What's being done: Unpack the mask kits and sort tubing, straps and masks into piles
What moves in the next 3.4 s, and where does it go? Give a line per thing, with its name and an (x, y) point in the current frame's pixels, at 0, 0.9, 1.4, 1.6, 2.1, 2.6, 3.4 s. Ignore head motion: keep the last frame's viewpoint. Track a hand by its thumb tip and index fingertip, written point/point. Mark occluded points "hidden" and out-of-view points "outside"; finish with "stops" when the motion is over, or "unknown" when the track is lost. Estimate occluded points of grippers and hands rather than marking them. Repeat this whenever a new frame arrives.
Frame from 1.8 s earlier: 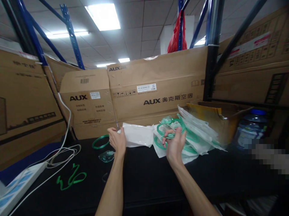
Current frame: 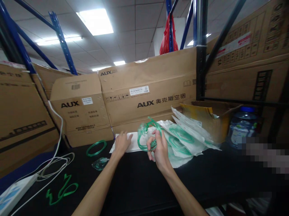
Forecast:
coiled green tubing: (149, 136) (137, 152) (141, 188) (144, 188) (146, 185) (146, 188) (144, 180)
clear oxygen mask: (148, 130) (134, 136) (135, 177) (138, 182) (139, 179) (136, 186) (133, 162)
green elastic strap: (150, 122) (134, 135) (136, 167) (136, 167) (136, 167) (136, 167) (109, 179)
left hand: (130, 133)/(127, 130) (127, 136)/(133, 141) (129, 179)/(127, 167) (133, 191)/(143, 176) (142, 185)/(145, 178) (138, 187)/(138, 186) (131, 154)/(136, 153)
right hand: (157, 131)/(153, 135) (142, 147)/(145, 140) (148, 185)/(147, 186) (147, 197)/(148, 199) (145, 185)/(143, 186) (148, 191)/(148, 194) (155, 186)/(153, 181)

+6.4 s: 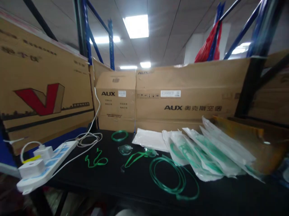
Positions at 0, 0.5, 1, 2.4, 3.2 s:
coiled green tubing: (169, 176) (169, 176) (169, 172) (168, 168) (119, 136)

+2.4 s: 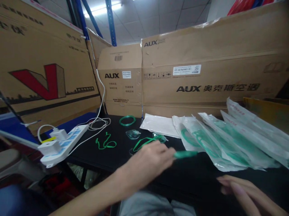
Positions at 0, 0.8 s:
coiled green tubing: (181, 155) (126, 119)
left hand: (171, 159)/(171, 158) (122, 114)/(119, 113)

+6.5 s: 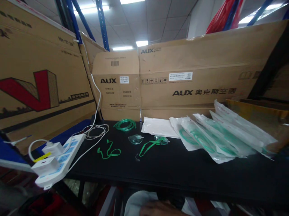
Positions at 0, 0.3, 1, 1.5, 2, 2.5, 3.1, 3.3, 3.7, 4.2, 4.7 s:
clear oxygen mask: (162, 140) (162, 140) (167, 149) (167, 148) (165, 146) (170, 143) (168, 142) (168, 146) (174, 145) (173, 146) (177, 143)
green elastic strap: (148, 146) (148, 146) (161, 168) (153, 168) (154, 164) (169, 156) (161, 165) (159, 167) (162, 168) (162, 172) (155, 159)

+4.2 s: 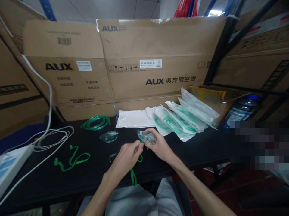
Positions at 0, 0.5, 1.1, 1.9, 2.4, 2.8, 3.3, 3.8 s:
clear oxygen mask: (147, 137) (151, 133) (147, 136) (143, 143) (145, 144) stops
green elastic strap: (135, 167) (120, 159) (100, 119) (94, 123) stops
metal nose clip: hidden hidden (141, 134) (137, 142) (139, 144) (140, 141) (141, 139) (141, 139)
left hand: (142, 145)/(139, 153) (127, 131)/(119, 142) (106, 118)/(102, 116) (135, 139)/(139, 143) (140, 144)/(142, 144) (138, 141)/(136, 143) (141, 142)/(141, 143) (141, 140)/(142, 143)
right hand: (145, 144)/(145, 134) (151, 138)/(151, 130) (148, 143)/(144, 133) (139, 142)/(135, 140) (142, 144)/(139, 143) (142, 141)/(138, 140) stops

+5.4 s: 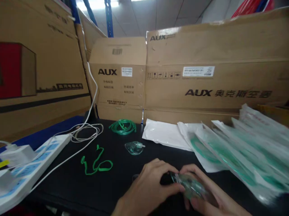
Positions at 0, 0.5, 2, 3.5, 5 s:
clear oxygen mask: (189, 185) (190, 189) (141, 147) (139, 146) (141, 148)
metal nose clip: (175, 178) (173, 179) (141, 169) (141, 169) (139, 171)
left hand: (183, 192)/(181, 177) (180, 194)/(177, 181) (135, 157)/(136, 144) (135, 148)/(137, 143) (123, 117)/(121, 118)

